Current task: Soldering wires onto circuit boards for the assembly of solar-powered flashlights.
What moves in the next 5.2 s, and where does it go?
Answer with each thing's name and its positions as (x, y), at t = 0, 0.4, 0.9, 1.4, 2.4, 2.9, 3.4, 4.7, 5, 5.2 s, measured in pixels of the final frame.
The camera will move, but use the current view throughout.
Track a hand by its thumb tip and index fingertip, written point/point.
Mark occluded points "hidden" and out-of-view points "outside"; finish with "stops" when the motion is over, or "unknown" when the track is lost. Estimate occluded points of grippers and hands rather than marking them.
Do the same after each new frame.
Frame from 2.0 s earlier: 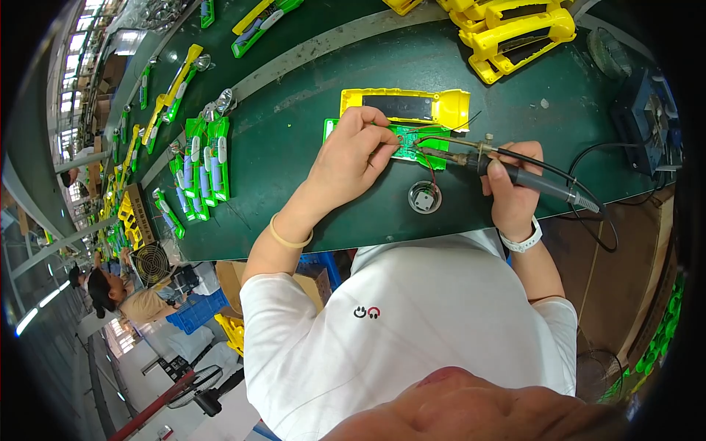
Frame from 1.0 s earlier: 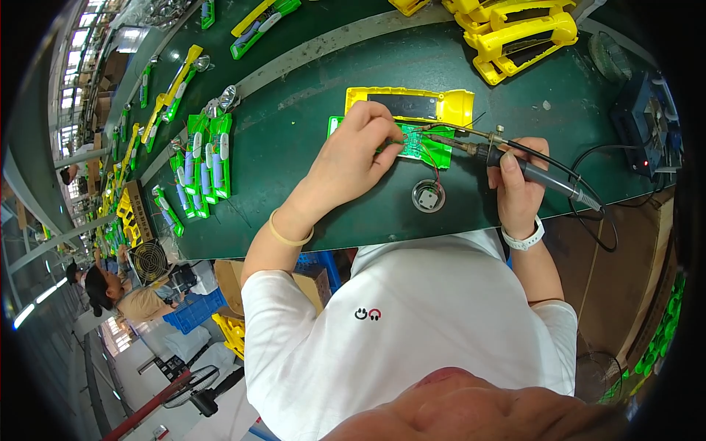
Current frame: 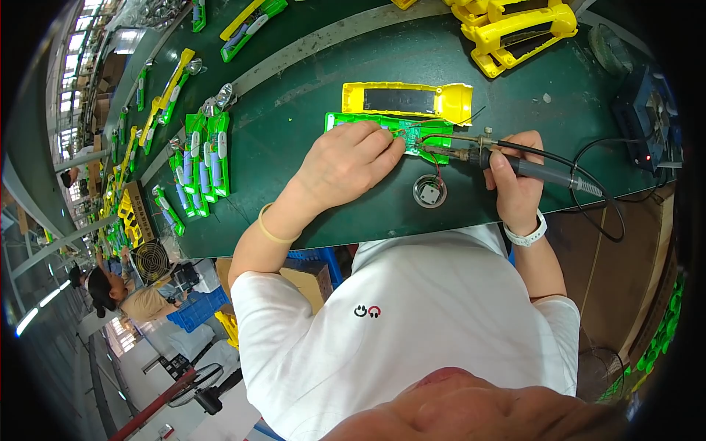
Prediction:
soldering iron: (512, 165) (526, 160) (532, 115) (556, 95) (536, 160) (547, 162) (536, 130) (485, 128) (548, 127) (614, 87)
yellow flashlight shell with solar panel: (406, 100) (406, 100) (406, 100) (412, 98) (417, 119) (418, 119) (421, 119) (412, 111) (431, 115) (430, 116)
left hand: (382, 155)/(399, 143) (383, 154)/(402, 142) (418, 152)/(423, 132) (443, 126)/(447, 113) (422, 133)/(425, 128) (424, 129)/(425, 125) (426, 128)/(424, 127) (376, 109)/(380, 107) stops
right hand: (490, 156)/(506, 150) (521, 146)/(522, 138) (560, 121)/(527, 93) (582, 105)/(557, 76) (514, 147)/(528, 144) (536, 147)/(544, 140) (518, 116)/(521, 105) (453, 125)/(470, 113) (547, 119)/(551, 111) (621, 97)/(612, 74)

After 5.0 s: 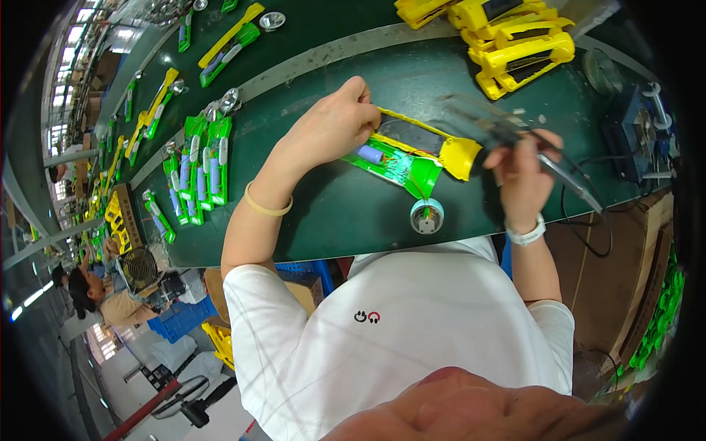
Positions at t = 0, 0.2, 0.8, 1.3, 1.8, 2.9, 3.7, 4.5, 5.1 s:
soldering iron: (523, 148) (588, 109) (597, 121) (615, 76) (606, 96) (548, 110) (574, 156) (521, 179) (516, 179)
green flashlight half with circuit board: (384, 162) (384, 162) (384, 162) (384, 162) (357, 49) (284, 30) stops
yellow flashlight shell with solar panel: (415, 137) (423, 139) (436, 140) (445, 145) (354, 29) (282, 11) stops
green flashlight half with circuit board: hidden hidden hidden hidden hidden (358, 14) (428, 160) (400, 156) (402, 156)
yellow flashlight shell with solar panel: (527, 66) (527, 66) (527, 66) (535, 72) (518, 101) (447, 96) (425, 110) (424, 119) (424, 119)
yellow flashlight shell with solar panel: hidden hidden (546, 51) (546, 51) (527, 68) (460, 55) stops
left hand: (366, 133)/(371, 126) (367, 133)/(369, 126) (369, 131)/(371, 128) (383, 123)/(390, 111) (333, 74)/(304, 47) (318, 49)/(324, 14) (393, 182)/(391, 118) (402, 166)/(403, 159) (400, 166)/(400, 159)
right hand: (522, 141)/(527, 134) (594, 118)/(587, 96) (593, 122)/(587, 80) (604, 54)/(603, 36) (611, 99)/(606, 80) (553, 124)/(548, 95) (586, 164)/(576, 141) (501, 173)/(514, 163) (489, 175)/(500, 167)

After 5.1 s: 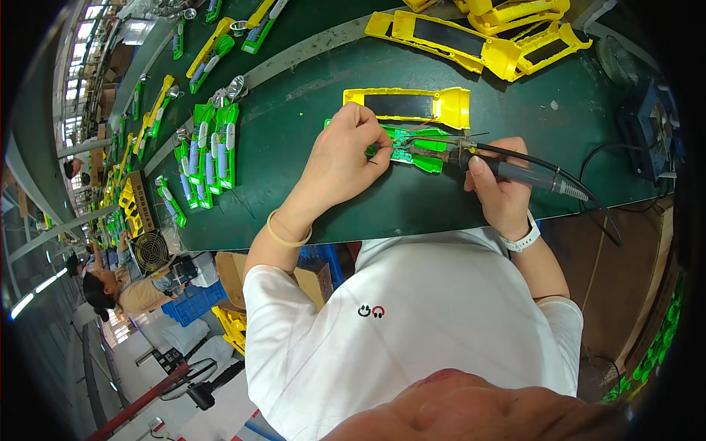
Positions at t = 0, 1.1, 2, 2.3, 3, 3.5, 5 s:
soldering iron: (502, 170) (510, 170) (520, 169) (554, 172) (557, 138) (530, 147) (528, 133)
yellow flashlight shell with solar panel: (406, 106) (406, 106) (406, 106) (406, 106) (409, 105) (413, 120) (416, 127)
left hand: (381, 154)/(380, 147) (377, 157)/(386, 149) (378, 163)/(392, 154) (394, 155)/(394, 143) (420, 129)/(416, 122) (421, 133)/(423, 126) (431, 138)/(425, 131)
right hand: (471, 164)/(486, 156) (492, 166)/(504, 156) (509, 160)/(515, 153) (555, 161)/(556, 153) (561, 132)/(561, 126) (508, 141)/(520, 131) (511, 121)/(514, 105)

